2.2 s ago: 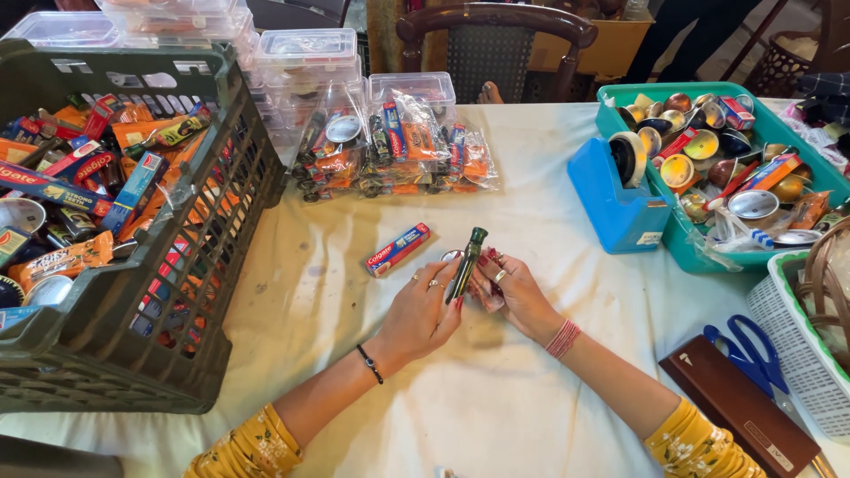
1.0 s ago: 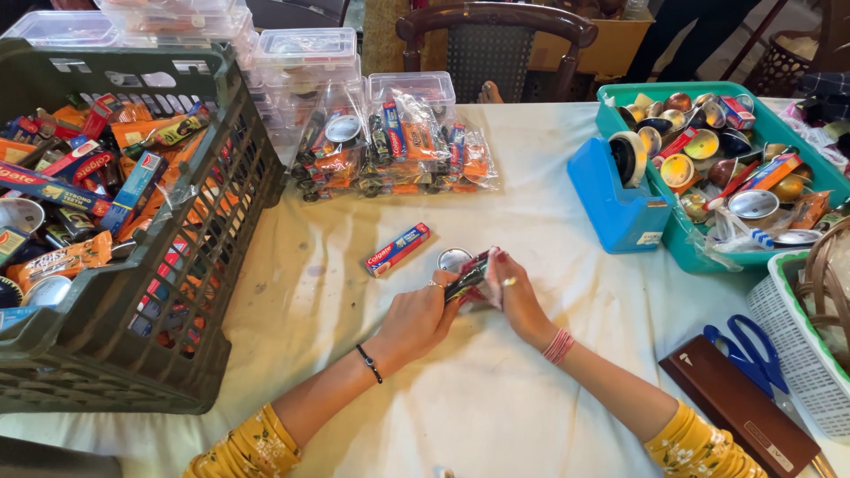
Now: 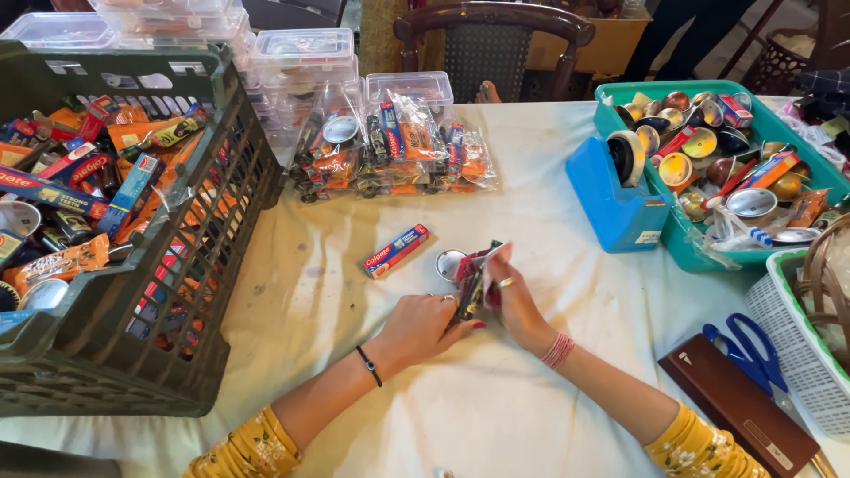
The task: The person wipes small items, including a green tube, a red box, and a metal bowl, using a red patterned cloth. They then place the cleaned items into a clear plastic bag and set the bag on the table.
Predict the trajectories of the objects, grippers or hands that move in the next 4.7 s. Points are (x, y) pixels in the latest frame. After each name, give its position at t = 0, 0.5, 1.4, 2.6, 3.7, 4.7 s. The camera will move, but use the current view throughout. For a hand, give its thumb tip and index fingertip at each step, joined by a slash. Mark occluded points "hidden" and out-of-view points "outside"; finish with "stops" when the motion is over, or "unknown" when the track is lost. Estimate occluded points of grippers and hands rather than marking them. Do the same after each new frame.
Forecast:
small dark green bottle-shaped tube: (473, 289) (476, 272) (472, 286) (473, 265) (480, 290) (554, 218)
red and pink patterned cloth: (486, 274) (489, 269) (495, 267) (495, 283) (505, 264) (463, 281)
left hand: (478, 325)/(450, 318) (479, 320)/(446, 307) (464, 309)/(455, 281) (457, 293)/(446, 275) (477, 323)/(465, 290) (457, 296)/(442, 264)
right hand: (493, 258)/(475, 273) (484, 265)/(470, 274) (501, 247)/(483, 261) (509, 246)/(479, 264) (506, 246)/(492, 255) (469, 292)/(460, 267)

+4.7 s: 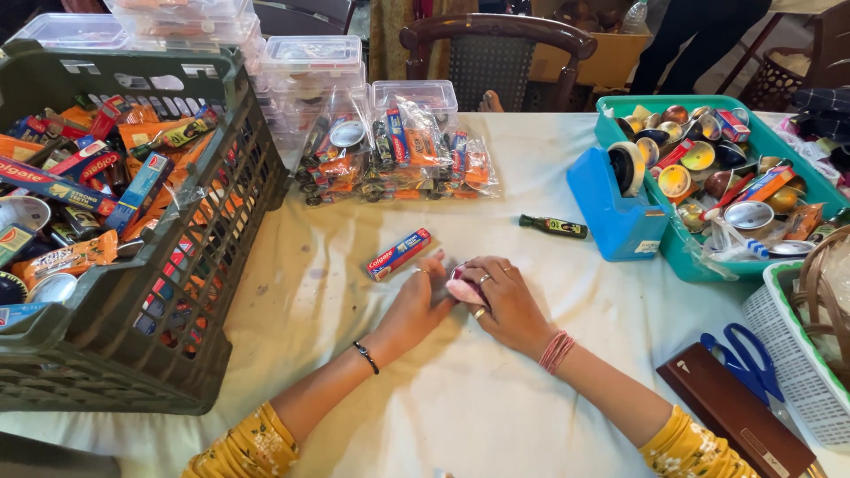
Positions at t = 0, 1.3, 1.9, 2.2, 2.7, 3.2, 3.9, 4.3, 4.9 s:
red and pink patterned cloth: (465, 287) (448, 281) (448, 288) (455, 278) (455, 280) (449, 276) (449, 278) (449, 280) (455, 281)
small metal bowl with dark outside: (449, 275) (428, 281) (428, 266) (436, 279) (434, 279) (428, 273) (428, 286) (427, 286) (433, 278)
left hand: (459, 303)/(443, 271) (447, 296)/(438, 258) (441, 288)/(427, 251) (452, 298)/(441, 267) (451, 297)/(441, 268) (447, 292)/(436, 262) (447, 300)/(438, 264) (442, 298)/(438, 263) (444, 290)/(437, 258)
right hand: (470, 298)/(461, 273) (466, 310)/(446, 273) (473, 313)/(444, 277) (473, 307)/(447, 273) (459, 310)/(451, 274) (452, 322)/(449, 270) (451, 321)/(450, 272) (450, 322)/(450, 269) (453, 312)/(453, 265)

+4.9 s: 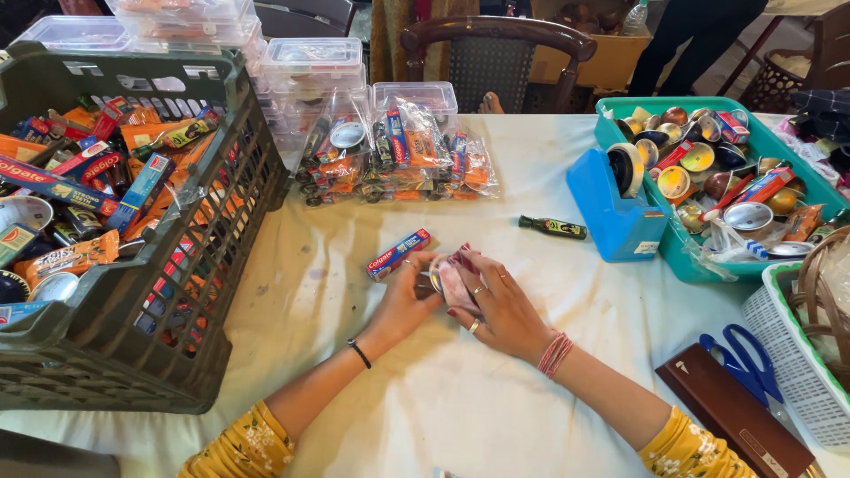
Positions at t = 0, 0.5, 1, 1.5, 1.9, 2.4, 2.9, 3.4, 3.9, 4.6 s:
small metal bowl with dark outside: (433, 279) (437, 275) (425, 285) (433, 271) (433, 269) (430, 268) (428, 286) (436, 290) (445, 292) (429, 281)
left hand: (444, 290)/(437, 258) (445, 288)/(433, 257) (449, 296)/(439, 261) (444, 289)/(434, 256) (444, 287)/(434, 256) (441, 285)/(427, 253) (447, 292)/(434, 259) (455, 302)/(446, 264) (459, 309)/(451, 273) (450, 292)/(438, 261)
right hand: (453, 313)/(453, 265) (454, 310)/(459, 264) (460, 311)/(449, 278) (453, 317)/(454, 283) (452, 315)/(458, 277) (451, 318)/(453, 276) (470, 314)/(452, 281) (477, 306)/(457, 288) (468, 296)/(467, 283) (474, 311)/(446, 281)

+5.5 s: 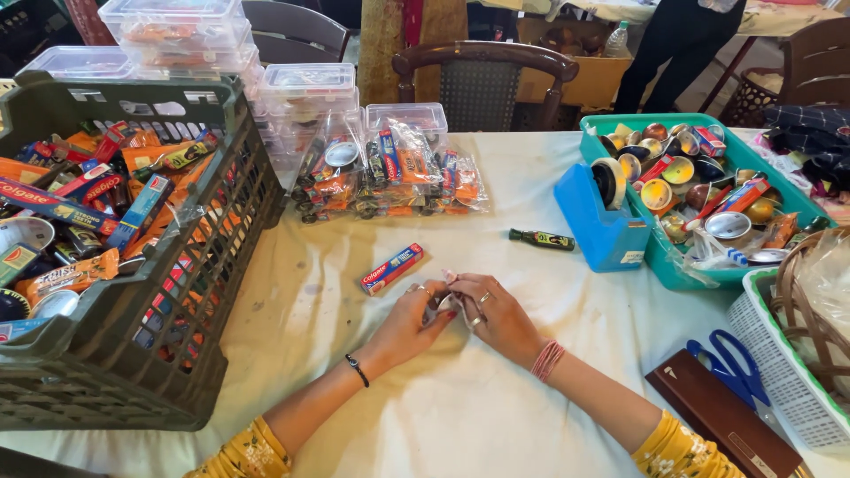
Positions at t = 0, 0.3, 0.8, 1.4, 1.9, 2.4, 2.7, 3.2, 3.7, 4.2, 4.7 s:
red and pink patterned cloth: (450, 289) (458, 291) (453, 300) (444, 296) (446, 295) (445, 289) (433, 286) (435, 289) (440, 287) (440, 281) (447, 285)
small metal bowl with dark outside: (440, 303) (437, 298) (436, 303) (433, 296) (424, 286) (433, 299) (430, 303) (425, 300) (432, 298) (427, 284) (429, 279)
left hand: (451, 313)/(448, 291) (448, 307)/(443, 285) (449, 311)/(444, 290) (445, 307)/(437, 270) (435, 293)/(422, 267) (448, 316)/(446, 279) (436, 311)/(433, 260) (439, 309)/(429, 252) (434, 317)/(440, 259) (435, 288)/(431, 262) (435, 288)/(432, 263)
right hand: (463, 302)/(454, 284) (465, 300)/(463, 284) (458, 311)/(457, 297) (465, 317)/(457, 293) (470, 323)/(447, 293) (463, 321)/(448, 287) (453, 323)/(438, 288) (462, 323)/(442, 296) (465, 313)/(447, 287) (478, 321)/(448, 285) (480, 319)/(447, 271)

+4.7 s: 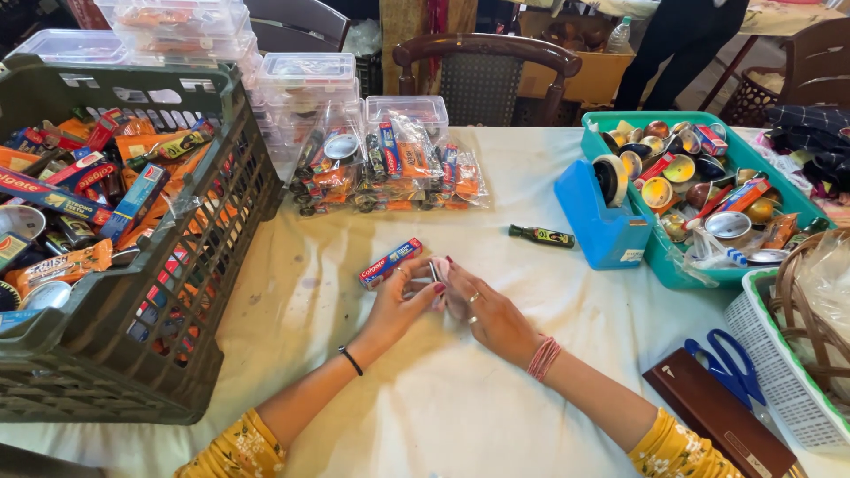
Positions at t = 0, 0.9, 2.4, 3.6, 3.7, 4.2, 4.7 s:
left hand: (434, 285)/(431, 260) (438, 292)/(428, 253) (437, 287)/(421, 253) (440, 297)/(427, 256) (441, 298)/(431, 259) (441, 303)/(431, 261) (443, 306)/(432, 270)
right hand: (479, 317)/(447, 269) (451, 327)/(442, 267) (448, 332)/(443, 276) (455, 316)/(460, 304) (456, 317)/(453, 291) (464, 318)/(440, 284) (469, 315)/(447, 292)

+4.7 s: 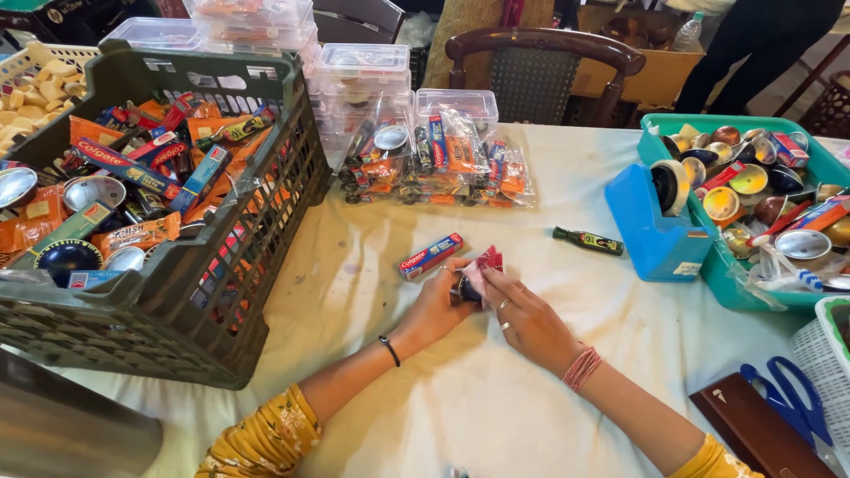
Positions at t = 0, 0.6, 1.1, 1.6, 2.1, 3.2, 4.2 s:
red and pink patterned cloth: (483, 271) (488, 278) (490, 280) (509, 285) (513, 299) (525, 262) (494, 279)
small metal bowl with dark outside: (466, 288) (473, 292) (483, 296) (480, 285) (480, 284) (564, 250) (564, 250)
small red and blue Colgate box: (430, 255) (430, 255) (430, 255) (430, 255) (430, 255) (483, 286) (470, 293)
left hand: (480, 303)/(472, 266) (487, 309)/(479, 282) (490, 314)/(482, 305) (484, 297)/(473, 279) (489, 297)/(468, 281) (469, 304)/(467, 247) (481, 303)/(470, 245)
right hand: (507, 313)/(486, 289) (501, 302)/(483, 272) (504, 300)/(491, 273) (504, 294)/(503, 278) (506, 292)/(503, 292) (523, 303)/(502, 275) (517, 311)/(492, 288)

